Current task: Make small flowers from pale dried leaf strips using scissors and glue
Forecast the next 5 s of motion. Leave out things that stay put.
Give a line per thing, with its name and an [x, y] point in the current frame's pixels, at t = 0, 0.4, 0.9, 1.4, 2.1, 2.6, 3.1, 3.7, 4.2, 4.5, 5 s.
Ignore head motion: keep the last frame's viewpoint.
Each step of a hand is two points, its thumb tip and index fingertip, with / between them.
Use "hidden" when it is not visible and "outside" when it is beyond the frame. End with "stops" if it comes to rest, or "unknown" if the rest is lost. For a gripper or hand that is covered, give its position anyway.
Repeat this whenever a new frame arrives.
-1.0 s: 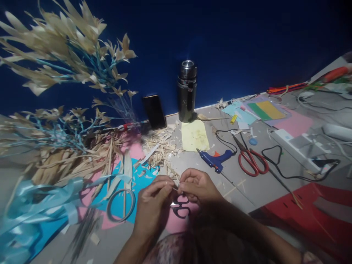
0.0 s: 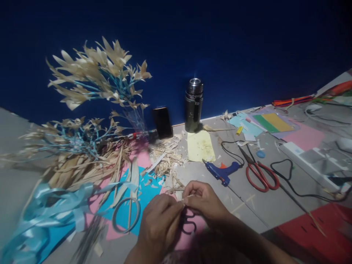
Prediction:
thin pale dried leaf strip: [184, 200] [184, 198] [183, 198] [185, 198] [182, 205] [183, 210] [181, 193] [185, 198] [183, 193] [181, 196] [179, 194]
left hand: [180, 209]/[188, 207] [180, 200]/[184, 199] [184, 199]/[180, 205] [184, 199]/[181, 205] [183, 205]/[180, 208] [179, 206]/[178, 216] [169, 200]/[170, 210] [185, 200]/[187, 208] [180, 197]/[183, 199] [181, 197]/[179, 196] [182, 196]/[179, 198]
right hand: [185, 202]/[186, 200] [182, 202]/[186, 199] [184, 202]/[184, 199] [184, 201]/[184, 199] [184, 204]/[183, 208] [181, 211]/[185, 209] [194, 190]/[193, 196] [191, 194]/[189, 199] [190, 189]/[189, 192] [186, 194]/[184, 196] [179, 200]/[180, 202]

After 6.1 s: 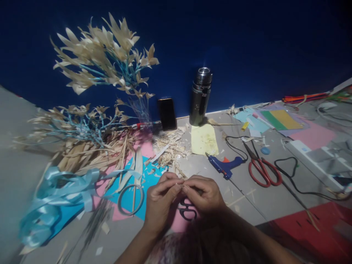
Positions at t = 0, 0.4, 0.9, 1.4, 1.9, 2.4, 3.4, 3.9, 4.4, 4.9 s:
thin pale dried leaf strip: [181, 184] [181, 186] [182, 187] [181, 187] [181, 183] [184, 186] [182, 183] [183, 183] [183, 191] [181, 192]
left hand: [182, 185]/[183, 184] [183, 186]/[184, 185] [184, 188]/[184, 185] [183, 187]/[183, 184] [184, 188]/[180, 179] [184, 186]/[181, 189] [184, 182]/[181, 184] [184, 185]/[186, 180] [186, 191]/[181, 192] [181, 185]/[181, 188]
right hand: [185, 188]/[179, 192] [183, 189]/[181, 194] [184, 190]/[182, 195] [182, 191]/[180, 195] [188, 183]/[184, 186] [183, 190]/[182, 182] [181, 188]/[182, 190] [182, 189]/[184, 197] [184, 197]/[184, 204] [184, 198]/[183, 203]

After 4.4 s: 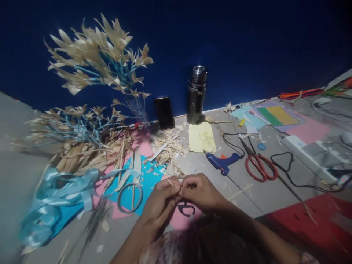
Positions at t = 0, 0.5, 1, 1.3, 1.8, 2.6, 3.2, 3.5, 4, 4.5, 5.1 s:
thin pale dried leaf strip: [180, 187] [178, 188] [177, 183] [178, 187] [179, 185] [175, 185] [178, 183] [182, 180] [181, 180] [179, 169] [177, 167]
left hand: [182, 187]/[178, 189] [177, 181]/[178, 184] [180, 182]/[184, 181] [179, 183]/[180, 187] [179, 183]/[176, 187] [183, 186]/[177, 193] [178, 179]/[178, 183] [182, 182]/[183, 190] [183, 181]/[183, 190] [184, 173]/[176, 169] [179, 167]/[171, 162]
right hand: [181, 193]/[182, 200] [181, 195]/[180, 199] [180, 190]/[179, 197] [181, 193]/[180, 198] [182, 187]/[181, 195] [182, 193]/[183, 197] [181, 190]/[175, 180] [181, 184]/[184, 187] [182, 182]/[183, 188] [181, 172]/[184, 177] [178, 174]/[178, 175]

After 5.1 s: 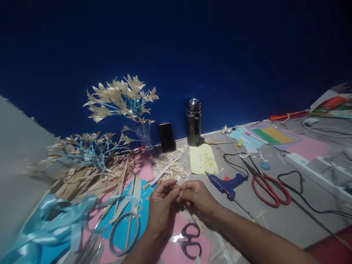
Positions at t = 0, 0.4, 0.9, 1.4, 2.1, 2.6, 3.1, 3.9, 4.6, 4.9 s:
thin pale dried leaf strip: [179, 188] [181, 190] [181, 190] [176, 189] [173, 194] [176, 189] [177, 188] [167, 183] [166, 185] [168, 188]
left hand: [180, 188]/[173, 183] [182, 190]/[177, 189] [183, 190]/[180, 195] [177, 185]/[172, 191] [171, 182]/[168, 188] [174, 185]/[170, 189] [176, 185]/[172, 189] [166, 182]/[163, 190] [166, 182]/[164, 188] [169, 188]/[167, 194]
right hand: [180, 197]/[180, 198] [182, 196]/[182, 198] [183, 195]/[186, 202] [178, 189]/[185, 201] [178, 198]/[180, 210] [184, 193]/[181, 200] [183, 194]/[185, 204] [218, 182]/[225, 200] [233, 180]/[228, 179] [202, 160]/[204, 164]

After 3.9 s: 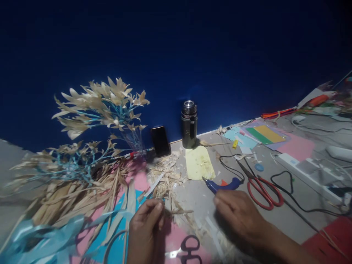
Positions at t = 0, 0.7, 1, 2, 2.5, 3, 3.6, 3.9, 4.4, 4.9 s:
thin pale dried leaf strip: [163, 201] [162, 201] [165, 204] [161, 202] [163, 203] [164, 207] [164, 208] [163, 208] [159, 204] [167, 208]
small pale dried leaf petal: hidden hidden hidden hidden hidden hidden hidden [160, 173] [160, 174] [170, 207]
left hand: [163, 202]/[160, 208] [163, 199]/[160, 204] [166, 204]/[165, 209] [162, 205]/[163, 211] [163, 205]/[164, 210] [163, 206]/[165, 214] [163, 207]/[164, 213] [162, 207]/[164, 213] [158, 205]/[160, 210] [168, 204]/[166, 208]
right hand: [218, 196]/[225, 216] [231, 187]/[225, 185] [199, 168]/[201, 172] [176, 159]/[175, 159] [169, 163]/[168, 162] [161, 174]/[162, 169] [159, 173]/[163, 170] [162, 169]/[162, 170] [155, 170]/[162, 171] [171, 217]/[170, 204]

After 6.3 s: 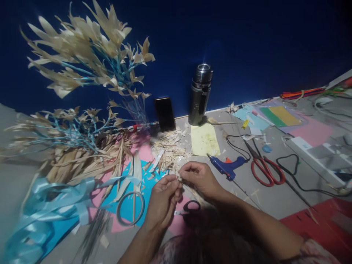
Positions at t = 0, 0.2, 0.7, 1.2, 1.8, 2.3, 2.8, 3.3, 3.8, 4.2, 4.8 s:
blue hot glue gun: [227, 167] [227, 167] [227, 167] [227, 167] [227, 167] [227, 167] [227, 167] [227, 167] [232, 164] [244, 172] [237, 174]
thin pale dried leaf strip: [178, 180] [178, 179] [178, 179] [178, 184] [181, 185] [184, 189] [182, 180] [185, 171] [193, 161] [193, 161] [197, 162]
small pale dried leaf petal: [179, 177] [179, 177] [179, 178] [178, 182] [182, 185] [185, 191] [183, 180] [186, 172] [194, 161] [194, 160] [198, 161]
left hand: [181, 181]/[176, 180] [182, 181]/[176, 180] [178, 180]/[178, 183] [179, 184]/[175, 187] [179, 183]/[179, 187] [179, 186]/[182, 189] [183, 182]/[179, 183] [189, 172]/[180, 174] [194, 162]/[186, 163] [193, 161]/[188, 163] [195, 163]/[192, 167]
right hand: [179, 174]/[181, 176] [180, 177]/[179, 178] [182, 179]/[177, 178] [182, 181]/[179, 184] [185, 178]/[186, 192] [186, 190]/[188, 197] [183, 182]/[184, 184] [229, 167]/[221, 165] [236, 165]/[226, 160] [232, 182]/[225, 170] [233, 184]/[222, 178]

